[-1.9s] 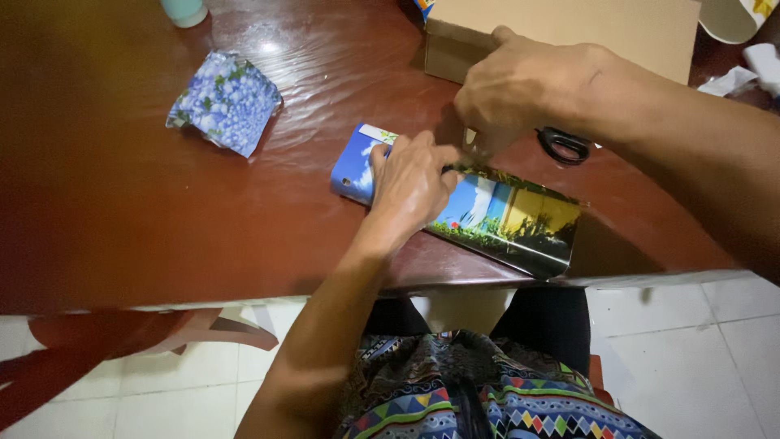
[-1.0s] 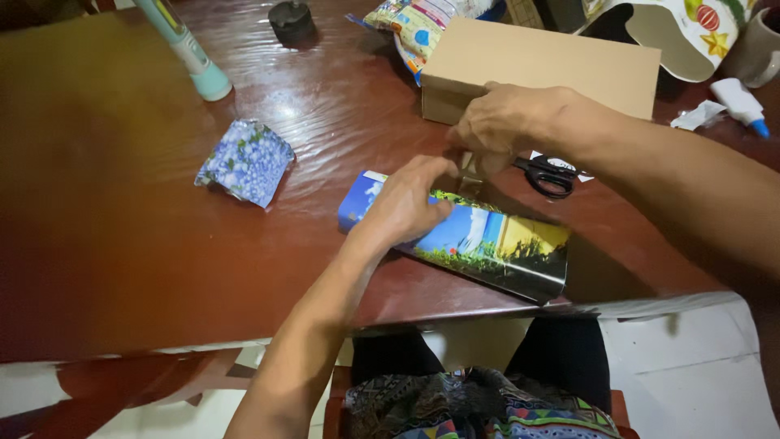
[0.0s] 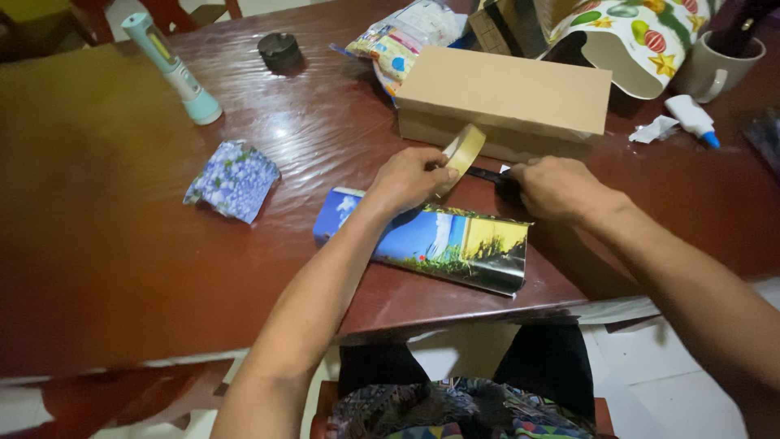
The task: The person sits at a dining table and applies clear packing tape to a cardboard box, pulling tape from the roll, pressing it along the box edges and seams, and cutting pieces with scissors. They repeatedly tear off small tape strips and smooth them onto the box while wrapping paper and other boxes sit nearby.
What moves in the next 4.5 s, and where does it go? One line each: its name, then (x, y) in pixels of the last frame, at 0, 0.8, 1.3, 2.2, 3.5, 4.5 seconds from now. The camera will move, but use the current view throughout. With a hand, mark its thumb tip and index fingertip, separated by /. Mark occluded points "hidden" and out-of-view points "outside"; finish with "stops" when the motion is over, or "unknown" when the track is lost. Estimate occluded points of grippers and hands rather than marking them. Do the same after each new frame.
roll of clear tape: (459, 159) (448, 154) (444, 152) (439, 150) (437, 149) (405, 135)
black scissors: (506, 180) (516, 190) (519, 189) (543, 187) (522, 196) (552, 189)
package wrapped in beach-print paper: (424, 240) (428, 241) (436, 237) (441, 234) stops
left hand: (454, 172)/(447, 168) (448, 163)/(433, 167) (442, 158)/(437, 166) (441, 157)/(435, 164) (440, 159)/(436, 162) (412, 145)/(412, 147)
right hand: (528, 191)/(518, 183) (550, 209)/(555, 196) (548, 211)/(534, 185) (566, 197)/(547, 185) (542, 205)/(530, 197) (586, 200)/(571, 179)

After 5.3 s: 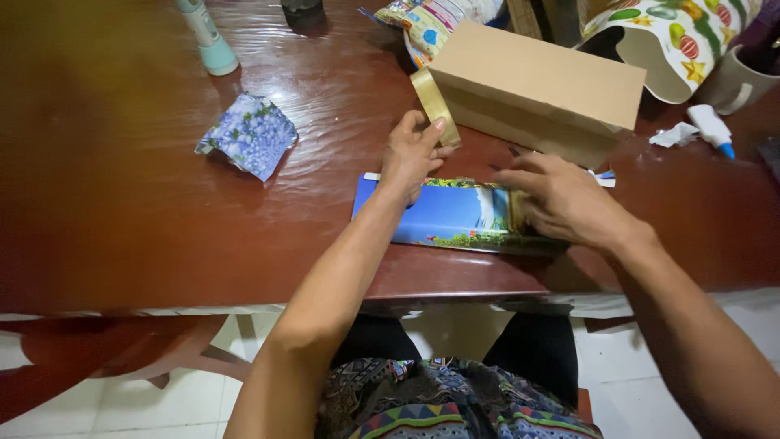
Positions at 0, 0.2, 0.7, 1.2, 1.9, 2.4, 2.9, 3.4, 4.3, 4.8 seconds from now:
roll of clear tape: (434, 109) (434, 110) (427, 63) (432, 7) (505, 113) (537, 96) (547, 94) (541, 95) (540, 92) (525, 93)
package wrapped in beach-print paper: (463, 215) (463, 218) (451, 181) (392, 141) (403, 130) stops
left hand: (441, 122)/(437, 123) (442, 123)/(438, 125) (431, 75)/(432, 77) (425, 16)/(430, 21) (488, 105)/(492, 111) (479, 109)/(484, 102) (489, 117)/(493, 131) (483, 124)/(484, 134) (515, 118)/(526, 90) (499, 103)/(492, 102)
right hand: (527, 204)/(504, 171) (475, 211)/(474, 176) (464, 213)/(472, 154) (410, 166)/(408, 129) (517, 98)/(512, 67) (560, 88)/(566, 59) (579, 83)/(584, 54) (570, 84)/(575, 53) (557, 77)/(553, 47) (539, 82)/(532, 59)

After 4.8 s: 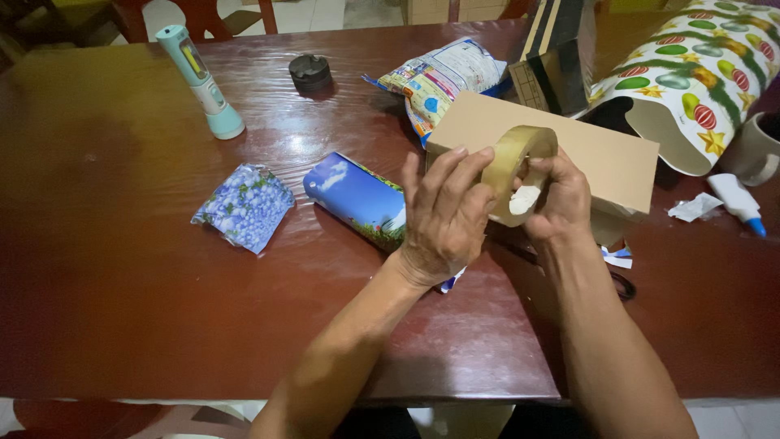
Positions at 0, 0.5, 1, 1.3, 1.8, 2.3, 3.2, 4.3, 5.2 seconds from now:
roll of clear tape: (520, 176) (524, 181) (551, 176) (549, 175) (534, 172) (533, 256) (492, 239) (503, 215) (565, 252)
left hand: (489, 194)/(482, 194) (473, 178)/(481, 169) (467, 168)/(484, 217) (487, 198)/(491, 208) (473, 190)/(473, 196) (471, 217)/(472, 227) (465, 220)/(450, 213) (526, 239)/(482, 155) (361, 211)/(392, 166)
right hand: (537, 159)/(529, 135) (545, 160)/(532, 137) (585, 164)/(588, 133) (584, 167)/(588, 132) (570, 166)/(580, 130) (553, 193)/(497, 190) (471, 227)/(455, 211) (516, 177)/(512, 172) (591, 177)/(580, 179)

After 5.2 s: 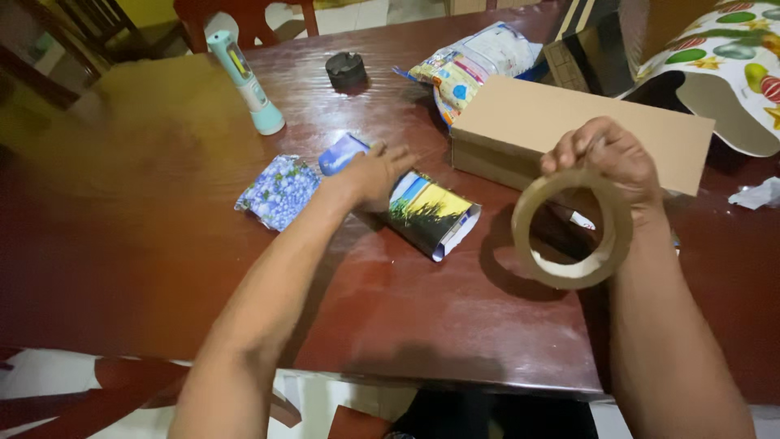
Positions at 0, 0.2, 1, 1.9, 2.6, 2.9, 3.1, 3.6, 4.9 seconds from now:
roll of clear tape: (572, 229) (571, 250) (528, 249) (513, 227) (485, 236) (459, 228) (450, 203) (465, 228) (455, 226)
package wrapped in beach-print paper: (400, 195) (394, 201) (407, 194) (395, 196) (313, 240) stops
plain brown cardboard box: (579, 144) (579, 144) (579, 144) (579, 144) (579, 144) (579, 144) (579, 144) (579, 144) (551, 145)
left hand: (383, 199)/(412, 156) (372, 209)/(407, 168) (427, 202)/(420, 158) (433, 195)/(419, 148) (456, 199)/(437, 167) (474, 217)/(463, 173) (457, 208)/(451, 166) (457, 189)/(465, 182) (449, 191)/(454, 183)
right hand: (595, 153)/(586, 156) (589, 175)/(579, 180) (515, 180)/(510, 177) (526, 160)/(519, 159) (499, 169)/(495, 169) (472, 185)/(469, 181) (468, 183)/(465, 180) (468, 181)/(463, 176) (559, 168)/(543, 145)

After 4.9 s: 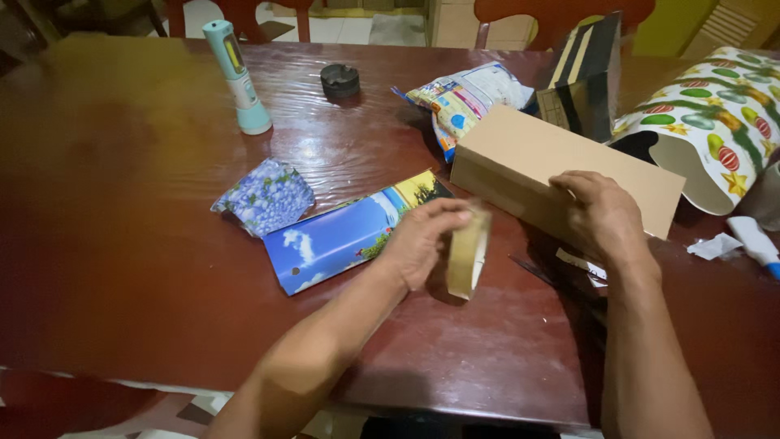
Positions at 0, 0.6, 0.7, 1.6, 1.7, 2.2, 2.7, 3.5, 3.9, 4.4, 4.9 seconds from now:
roll of clear tape: (467, 254) (443, 255) (448, 263) (492, 293) (494, 286) (475, 317) (499, 297) (503, 285) (494, 288) stops
black scissors: (573, 293) (573, 293) (573, 293) (573, 293) (573, 293) (573, 293) (573, 293) (573, 293) (630, 316) (633, 354) (624, 294)
plain brown cardboard box: (564, 180) (539, 197) (528, 193) (514, 190) stops
left hand: (465, 216)/(469, 209) (441, 205)/(447, 201) (446, 210)/(454, 205) (500, 254)/(504, 238) (505, 270)/(505, 232) (505, 260)/(515, 248) (508, 233)/(521, 239) (513, 234)/(524, 227) (508, 228)/(525, 235) (503, 228)/(516, 236) (501, 228)/(516, 235)
right hand: (570, 203)/(556, 179) (622, 203)/(639, 174) (610, 197)/(627, 169) (513, 222)/(513, 217) (514, 217)/(515, 211) (526, 213)/(529, 206) (522, 200)/(528, 195) (671, 258)/(664, 252) (650, 346)/(630, 308) (709, 391)/(668, 335) (722, 317)/(673, 288)

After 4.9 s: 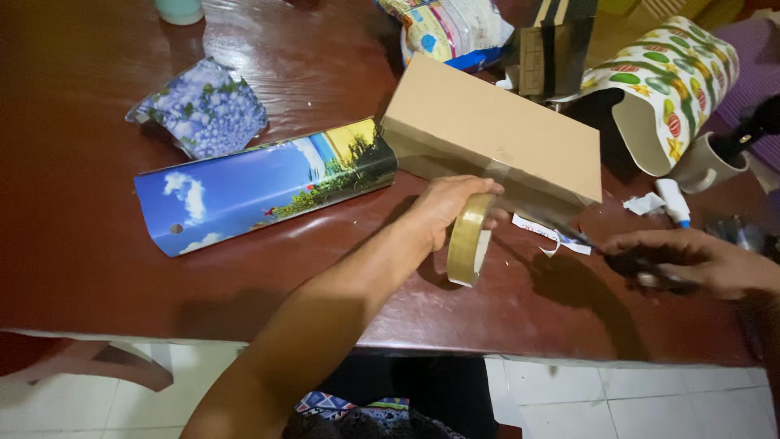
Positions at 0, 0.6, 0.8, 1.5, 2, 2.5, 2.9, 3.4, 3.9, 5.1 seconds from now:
roll of clear tape: (470, 239) (471, 240) (472, 241) (480, 269) (504, 240) (509, 226) (523, 228) (541, 251) (668, 283) outside
black scissors: (609, 256) (593, 214) (586, 212) (581, 245) (540, 287) stops
left hand: (488, 182)/(499, 190) (490, 180)/(499, 189) (489, 182)/(500, 190) (530, 218)/(542, 230) (518, 212)/(547, 184) (526, 214)/(556, 169) (540, 215)/(535, 133) (558, 217)/(567, 173) (491, 209)/(511, 163) (600, 329)/(603, 347)
right hand: (652, 278)/(616, 252) (632, 230)/(599, 210) (627, 224)/(598, 210) (600, 257)/(570, 228) (584, 255)/(580, 214) (538, 200)/(547, 169) (551, 200)/(553, 191) (581, 189)/(593, 178) outside/(774, 242) outside

